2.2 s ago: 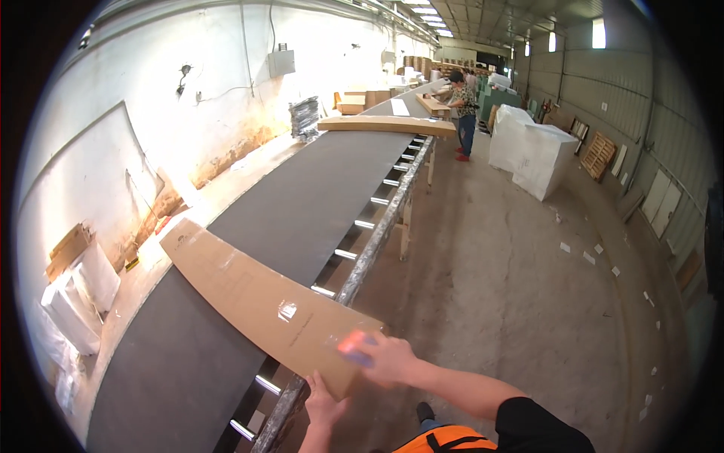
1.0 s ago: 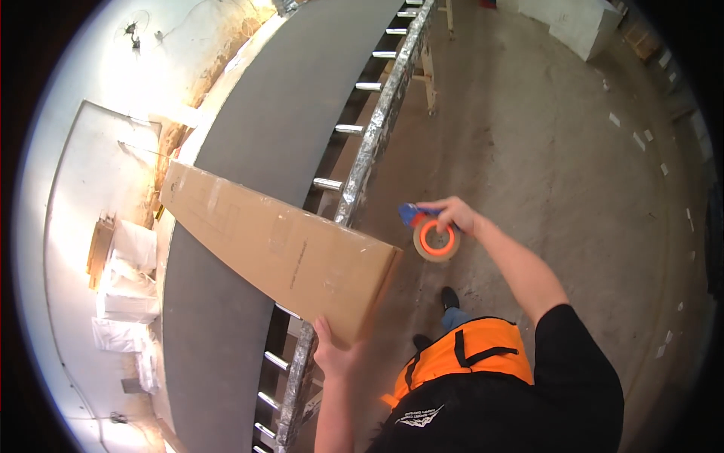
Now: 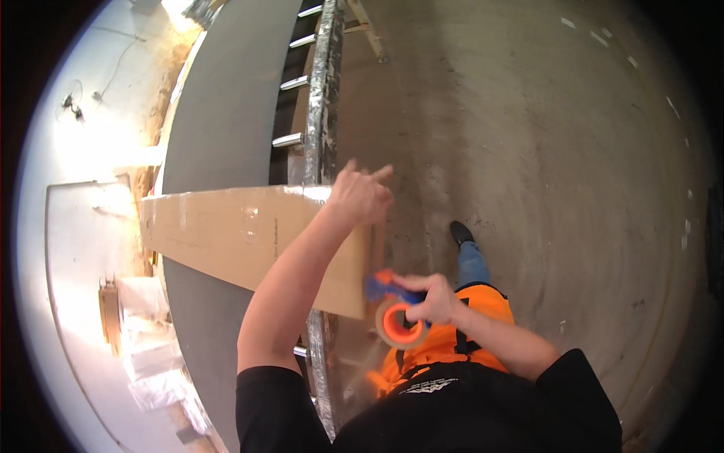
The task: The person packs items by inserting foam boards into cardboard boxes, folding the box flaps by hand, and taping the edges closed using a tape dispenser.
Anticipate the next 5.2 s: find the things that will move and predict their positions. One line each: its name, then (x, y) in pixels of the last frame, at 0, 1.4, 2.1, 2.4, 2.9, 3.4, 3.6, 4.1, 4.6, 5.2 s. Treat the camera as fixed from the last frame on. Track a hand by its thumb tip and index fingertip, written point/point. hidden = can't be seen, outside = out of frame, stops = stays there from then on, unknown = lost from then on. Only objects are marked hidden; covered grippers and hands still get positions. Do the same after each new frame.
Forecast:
long taped cardboard box: (262, 238) (263, 240) (258, 246) (262, 257) (249, 272) (236, 280) (228, 276) (233, 281) (240, 269) (233, 279)
orange and blue tape dispenser: (396, 310) (383, 359) (464, 332) (479, 307) (499, 282) (447, 254) (389, 218) (404, 218) (419, 217) (349, 260)
left hand: (391, 211)/(383, 212) (371, 334)/(363, 274) (334, 268)/(314, 235) (338, 277)/(311, 251) (376, 258)/(376, 239) (382, 249)/(343, 228) (387, 257)/(336, 236) (395, 268)/(386, 270) (397, 246)/(390, 251) (353, 335)/(329, 361)
right hand: (411, 313)/(395, 280) (391, 359)/(385, 330) (461, 341)/(464, 317) (485, 319)/(487, 289) (507, 291)/(504, 259) (457, 255)/(437, 230) (393, 215)/(365, 205) (433, 298)/(407, 303) (451, 220)/(423, 217) (368, 243)/(350, 238)

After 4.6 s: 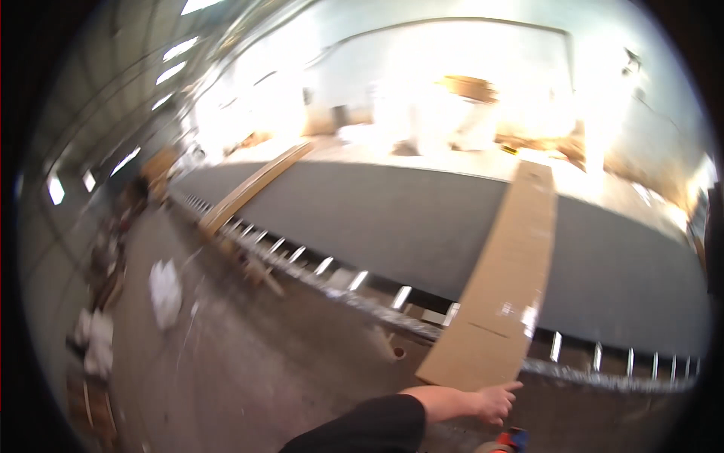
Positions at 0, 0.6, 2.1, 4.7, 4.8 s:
long taped cardboard box: (509, 277) (505, 270) (443, 242) hidden hidden
orange and blue tape dispenser: (509, 442) (503, 388) (510, 423) hidden hidden
left hand: (497, 423)/(494, 416) (445, 375)/(431, 348) (348, 382)/(344, 384) unknown
right hand: outside/(506, 443) (514, 408)/(517, 391) (506, 428)/(511, 419) unknown

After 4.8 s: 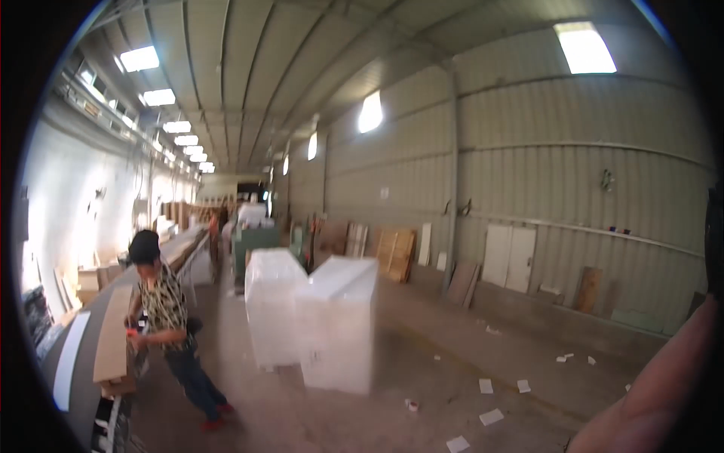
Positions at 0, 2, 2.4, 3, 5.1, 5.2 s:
orange and blue tape dispenser: hidden (251, 340) (235, 325) hidden (170, 280) (171, 277)
long white foam board: (342, 277) (319, 277) (284, 263) (230, 254) (209, 249) (209, 250)
long white foam board: hidden (318, 268) (279, 255) (235, 246) (173, 269) (175, 266)
left hand: outside (257, 349)/(254, 351) (234, 331)/(233, 334) (211, 295)/(210, 298) (171, 281)/(171, 281) (172, 279)/(172, 279)
right hand: (613, 397)/(644, 363) (325, 308)/(333, 307) (287, 297)/(295, 291) (237, 301)/(239, 299) (215, 267)/(215, 270) (213, 267)/(214, 269)

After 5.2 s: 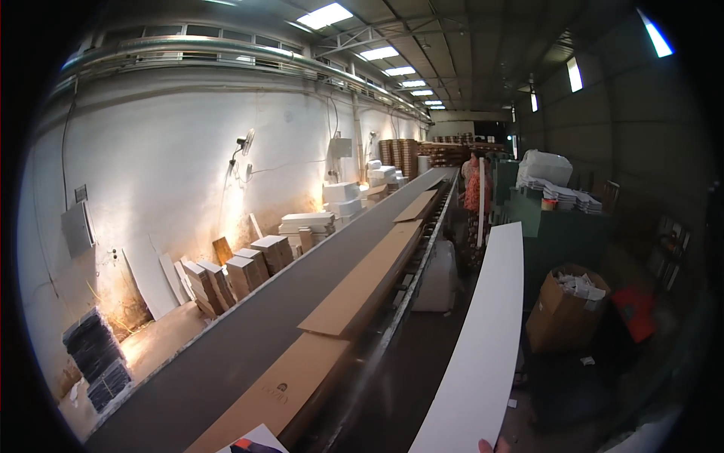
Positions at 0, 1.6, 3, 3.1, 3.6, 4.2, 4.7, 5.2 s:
orange and blue tape dispenser: (253, 447) (260, 343) (257, 347) (269, 353) (370, 375) (353, 371) (304, 372) (257, 345)
long white foam board: (483, 336) (405, 260) (366, 289) (367, 287) (367, 312) stops
long white foam board: (255, 439) hidden hidden (202, 422) (202, 422) outside (202, 446) (239, 410)
long cardboard box with Dozily logo: (269, 399) (269, 399) (269, 399) (269, 399) (269, 399) (269, 399) outside outside
long cardboard box with open lid flap: (364, 281) (362, 268) (353, 278) (349, 283) (335, 315) stops
left hand: outside (268, 352)/(276, 350) (263, 351)/(268, 352) (274, 357)/(283, 354) (372, 382)/(365, 386) outside outside outside
right hand: (482, 444)/(481, 438) (404, 294)/(405, 298) (343, 344)/(343, 346) (350, 346)/(349, 345) (385, 369)/(363, 374) (364, 374)/(348, 373) (315, 370)/(295, 369) (270, 343)/(260, 344)

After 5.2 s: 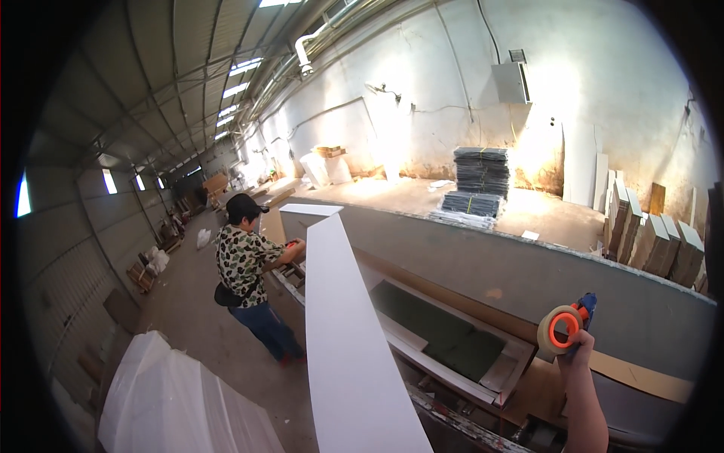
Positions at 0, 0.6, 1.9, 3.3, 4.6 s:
orange and blue tape dispenser: (567, 324) (573, 301) (544, 315) (507, 391) (476, 359)
long white foam board: (348, 340) (363, 373) (398, 306) (416, 317) (346, 279)
long cardboard box with Dozily logo: (424, 323) (427, 314) (409, 302) (417, 314) (376, 288)
left hand: outside outside (467, 369)/(464, 373) (436, 365)/(430, 343) (381, 329)/(379, 310)
right hand: (574, 338)/(570, 326) (576, 304)/(570, 296) (556, 331)/(551, 312) (504, 400)/(511, 395) (453, 368)/(477, 359)

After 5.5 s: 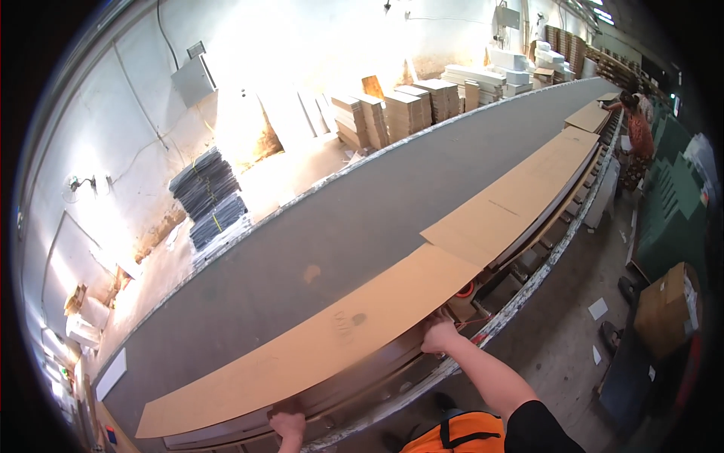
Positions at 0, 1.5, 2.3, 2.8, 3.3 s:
long cardboard box with Dozily logo: (317, 357) (394, 309) (343, 333) (231, 396) (220, 396)
left hand: (296, 405)/(286, 407) (314, 426)/(302, 404) (313, 421)/(306, 404) (231, 422)/(221, 411) (235, 417)/(228, 407)
right hand: (425, 343)/(421, 318) (379, 373)/(392, 368) (354, 398)/(358, 388) (336, 397)/(329, 380) (318, 411)/(322, 393)

